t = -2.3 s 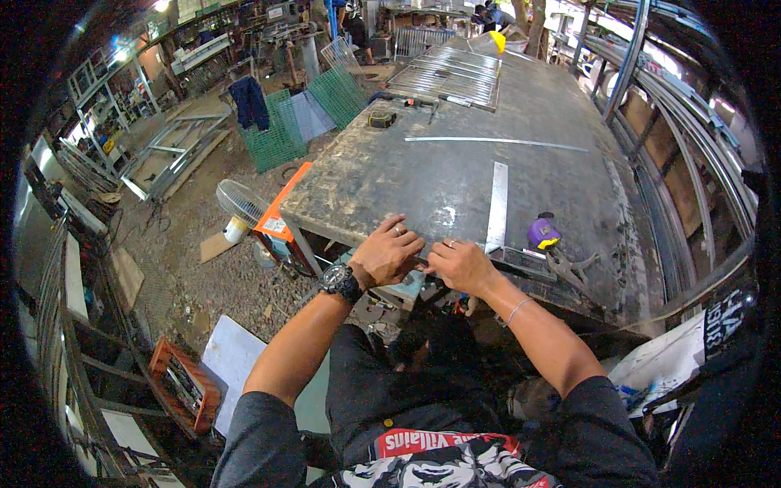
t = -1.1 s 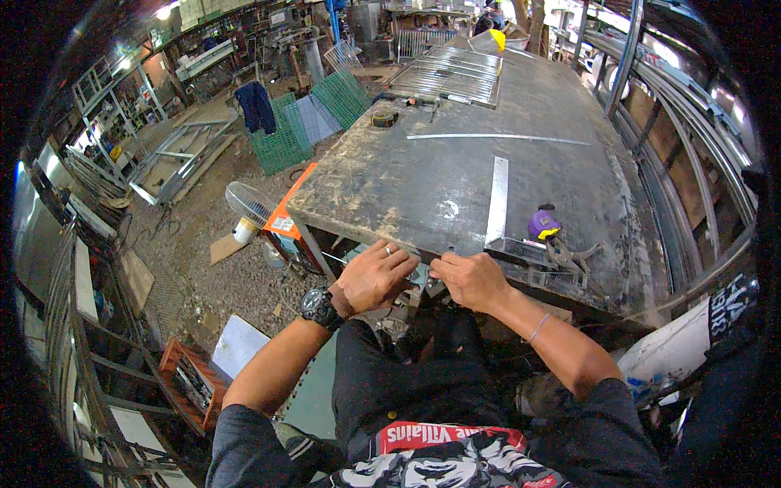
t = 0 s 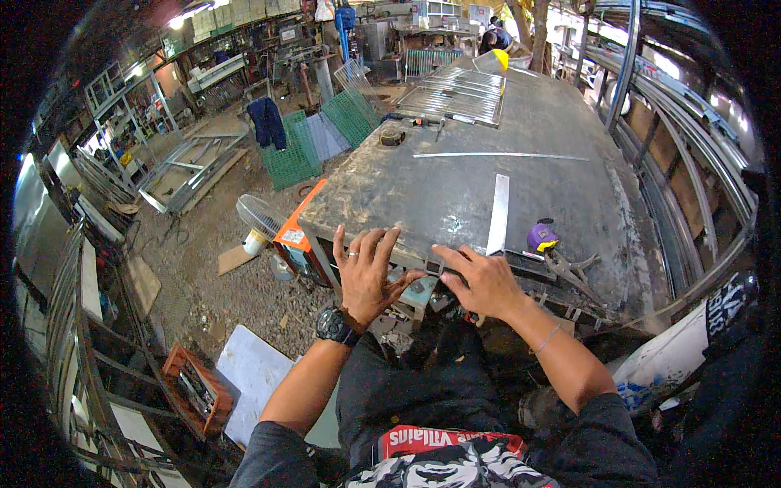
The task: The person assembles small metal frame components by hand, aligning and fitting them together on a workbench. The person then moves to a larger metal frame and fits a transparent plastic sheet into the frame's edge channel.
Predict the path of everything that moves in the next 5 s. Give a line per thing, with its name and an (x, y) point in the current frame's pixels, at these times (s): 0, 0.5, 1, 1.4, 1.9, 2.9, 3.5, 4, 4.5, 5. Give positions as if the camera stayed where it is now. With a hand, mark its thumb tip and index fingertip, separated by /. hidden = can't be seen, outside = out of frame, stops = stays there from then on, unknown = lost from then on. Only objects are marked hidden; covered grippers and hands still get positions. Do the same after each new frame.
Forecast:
square-wave bent metal strip: (508, 288) (509, 288) (511, 286) (511, 284) (503, 279) (490, 262) (476, 266) stops
left hand: (421, 274)/(396, 229) (421, 276)/(408, 232) (420, 274)/(423, 244) (424, 271)/(426, 244) (403, 281)/(434, 257) (395, 273)/(392, 242) (408, 275)/(401, 247) (420, 266)/(404, 247) (426, 259)/(398, 246) (425, 259)/(395, 248)
right hand: (442, 277)/(438, 249) (436, 278)/(432, 246) (437, 280)/(435, 249) (439, 276)/(436, 246) (447, 284)/(437, 255) (439, 256)/(439, 248) (432, 261)/(431, 250) (445, 263)/(440, 253) (444, 261)/(441, 249) (442, 257)/(446, 255)

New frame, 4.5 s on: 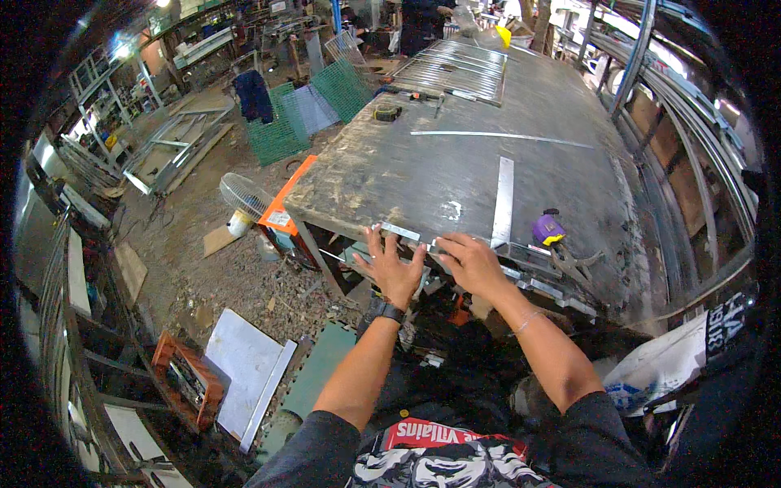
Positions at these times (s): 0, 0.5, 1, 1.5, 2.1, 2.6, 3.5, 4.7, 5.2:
square-wave bent metal strip: (481, 261) (477, 257) (491, 267) (491, 266) (494, 265) (496, 263) stops
left hand: (424, 248)/(393, 233) (422, 248)/(390, 235) (418, 245)/(387, 234) (419, 245)/(403, 237) (419, 244)/(408, 241) (418, 242)/(405, 240) (418, 246)/(410, 244) (447, 264)/(427, 255) (471, 260)/(463, 262)
right hand: (444, 253)/(441, 239) (441, 246)/(446, 244) (484, 270)/(485, 256) (483, 267)/(481, 255) (529, 271)/(536, 254) (557, 291)/(560, 281) (460, 266)/(484, 263) (484, 260)/(488, 260) (485, 261)/(489, 262)

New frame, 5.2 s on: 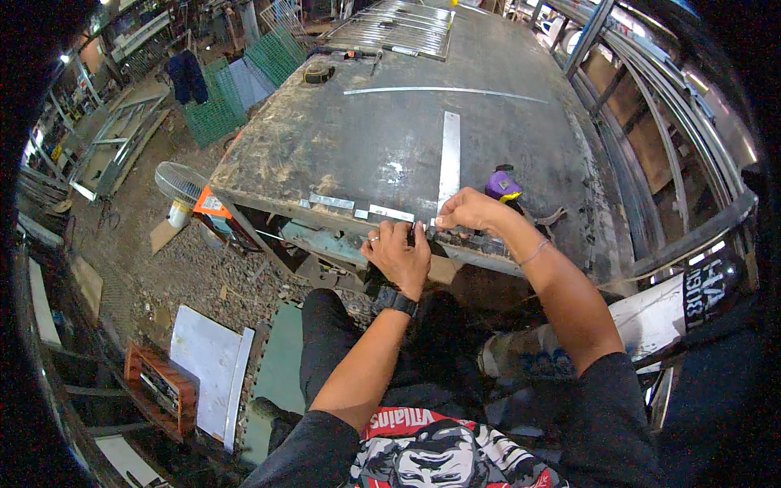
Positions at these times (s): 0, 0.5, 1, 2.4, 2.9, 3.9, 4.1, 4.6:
left hand: (418, 225)/(408, 229) (420, 227)/(414, 229) (421, 226)/(414, 230) (384, 239)/(378, 201) (378, 235)/(374, 199) (409, 214)/(401, 188) (442, 207)/(426, 173) (448, 219)/(427, 181)
right hand: (434, 226)/(438, 227) (435, 225)/(437, 226) (436, 225)/(446, 227) (433, 263)/(440, 227) (486, 259)/(503, 229) (474, 235)/(473, 229) (482, 231)/(481, 228) (477, 237)/(477, 236)

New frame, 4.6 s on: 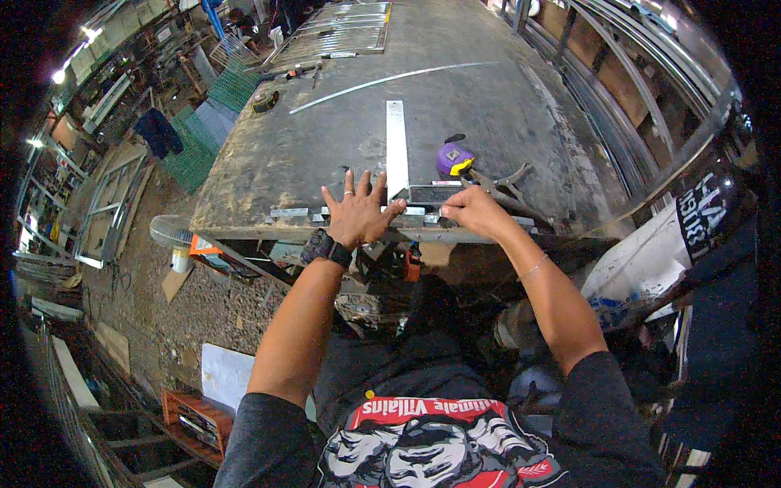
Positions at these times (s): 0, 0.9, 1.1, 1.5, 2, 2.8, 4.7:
square-wave bent metal strip: (405, 212) (407, 211) (407, 212) (409, 213) (408, 212) (406, 212) (419, 221)

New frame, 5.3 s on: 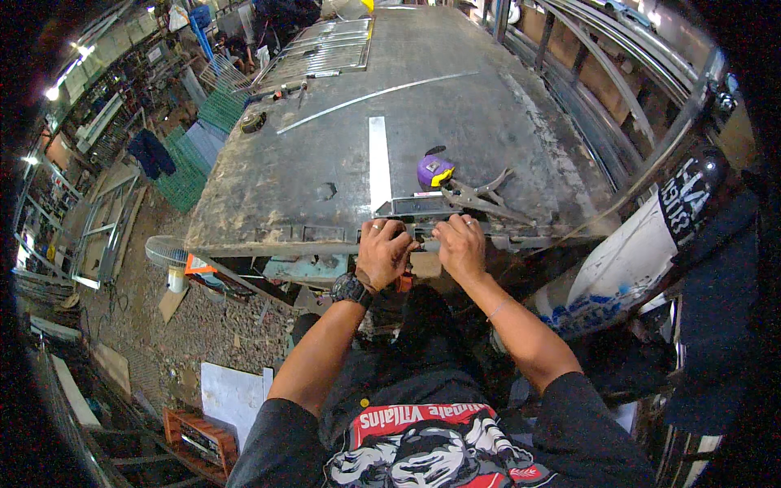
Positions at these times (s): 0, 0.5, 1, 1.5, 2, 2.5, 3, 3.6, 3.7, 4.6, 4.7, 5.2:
square-wave bent metal strip: (405, 232) (411, 232) (407, 227) (392, 228) (389, 231) (390, 231) (367, 229) (361, 229) (360, 227) (368, 229) stops
left hand: (413, 246)/(406, 240) (409, 246)/(400, 217) (389, 242)/(377, 220) (381, 238)/(383, 216) (380, 235)/(383, 220) (381, 234)/(382, 220) (298, 247)/(287, 220) (311, 253)/(299, 221) (312, 251)/(301, 219) (314, 228)/(268, 210) (314, 227)/(270, 207) unknown
right hand: (436, 233)/(441, 234) (465, 248)/(473, 209) (457, 237)/(463, 216) (444, 236)/(447, 214) (414, 233)/(405, 223) (415, 231)/(407, 224) (374, 260)/(366, 225) (368, 256)/(362, 225) (369, 254)/(361, 223) (369, 257)/(356, 223) (369, 261)/(359, 225) (410, 265)/(411, 229)

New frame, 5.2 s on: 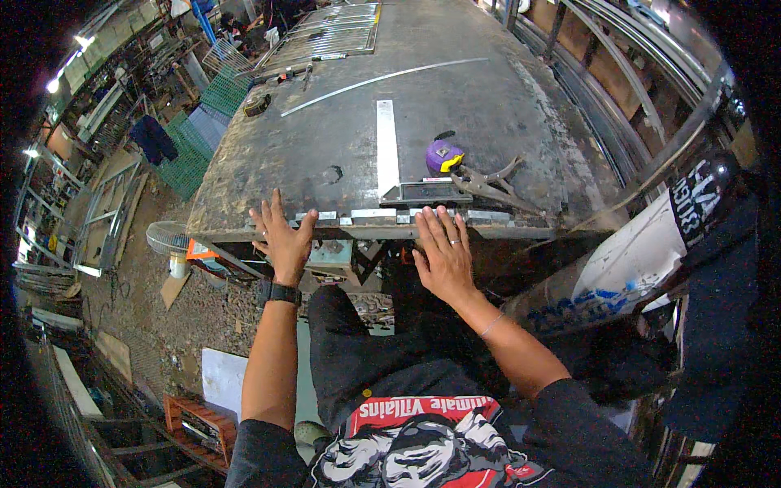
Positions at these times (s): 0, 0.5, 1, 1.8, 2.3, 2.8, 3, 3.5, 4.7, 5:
right hand: (417, 252)/(420, 214) (414, 250)/(416, 214) (411, 254)/(416, 213) (418, 255)/(417, 214) (448, 235)/(457, 196) (475, 221)/(480, 209) (474, 207)/(481, 204) (415, 233)/(425, 192) (354, 226)/(368, 212) (358, 231)/(370, 203)

